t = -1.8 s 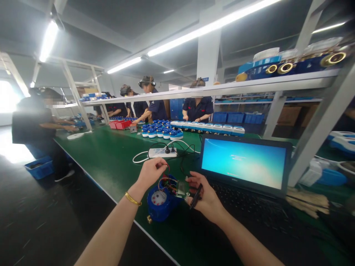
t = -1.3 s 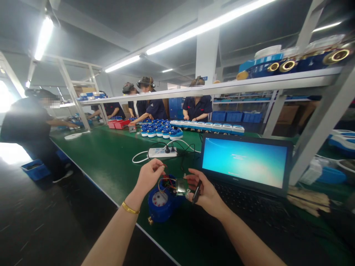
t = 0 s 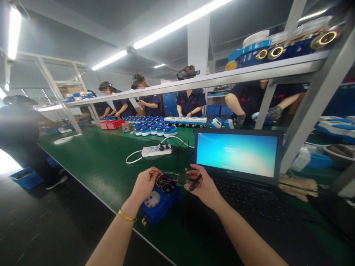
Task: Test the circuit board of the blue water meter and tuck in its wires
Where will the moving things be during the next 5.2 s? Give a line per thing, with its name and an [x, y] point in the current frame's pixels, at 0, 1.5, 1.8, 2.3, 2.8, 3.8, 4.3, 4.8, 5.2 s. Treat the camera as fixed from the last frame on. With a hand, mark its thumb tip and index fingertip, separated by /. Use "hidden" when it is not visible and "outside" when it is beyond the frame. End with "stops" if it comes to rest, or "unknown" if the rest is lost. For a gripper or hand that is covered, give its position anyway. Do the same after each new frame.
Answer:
green circuit board: [183, 179] [176, 186] [167, 172] [172, 172] [174, 169] [173, 172] stops
black tweezers: [195, 183] [202, 185] [198, 188] [194, 177] stops
left hand: [157, 171]/[162, 173] [169, 182]/[174, 184] [164, 173]/[165, 183] [167, 176]/[169, 186] [156, 186]/[163, 178] [155, 181]/[157, 177] [160, 182]/[158, 175] [166, 184]/[159, 176] [165, 184]/[167, 183]
right hand: [186, 186]/[191, 167] [190, 173]/[195, 177] [186, 176]/[188, 175] [179, 170]/[182, 172] [182, 169]/[185, 171] stops

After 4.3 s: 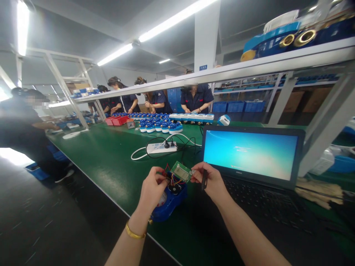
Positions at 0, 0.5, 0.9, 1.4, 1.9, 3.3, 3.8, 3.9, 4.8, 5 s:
left hand: [166, 181]/[164, 173] [173, 183]/[165, 174] [171, 183]/[173, 181] [172, 184]/[172, 180] [172, 181]/[174, 183] [167, 182]/[170, 178] [166, 181]/[170, 179] [167, 181]/[170, 179] [160, 184]/[160, 176] [161, 182]/[161, 171]

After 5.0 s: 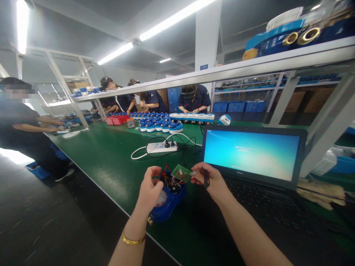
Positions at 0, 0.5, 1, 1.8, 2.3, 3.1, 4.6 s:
blue water meter: [168, 199] [168, 199] [168, 199] [166, 195] [162, 219] [165, 221] [166, 225]
green circuit board: [182, 174] [182, 174] [183, 178] [189, 199] [198, 247] [182, 254] [181, 264]
black tweezers: [206, 179] [206, 179] [206, 181] [197, 188] [182, 212] [182, 206] [186, 217]
left hand: [161, 182]/[161, 171] [161, 183]/[165, 171] [164, 177]/[166, 174] [170, 204]/[158, 178] [159, 247]/[155, 196] [163, 245]/[164, 196] [166, 248]/[166, 203]
right hand: [191, 171]/[193, 171] [191, 172]/[193, 172] [192, 172]/[193, 172] [185, 177]/[185, 178] [178, 198]/[171, 191] [180, 203]/[171, 194] [175, 202]/[174, 196]

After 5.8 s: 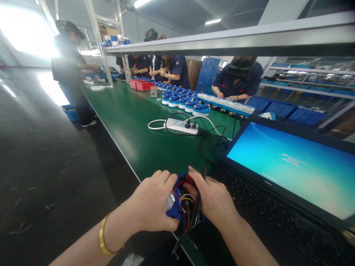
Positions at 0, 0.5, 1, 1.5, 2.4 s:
blue water meter: [180, 201] [180, 198] [179, 202] [180, 204] [184, 211]
black tweezers: [198, 199] [199, 197] [199, 198] [201, 205] [214, 216]
left hand: [175, 220]/[179, 182] [172, 218]/[178, 182] [173, 221]/[179, 183] [173, 225]/[178, 188] [170, 226]/[181, 190]
right hand: [189, 183]/[187, 175] [190, 183]/[187, 173] [190, 182]/[187, 173] [192, 185]/[187, 176] [201, 192]/[199, 188]

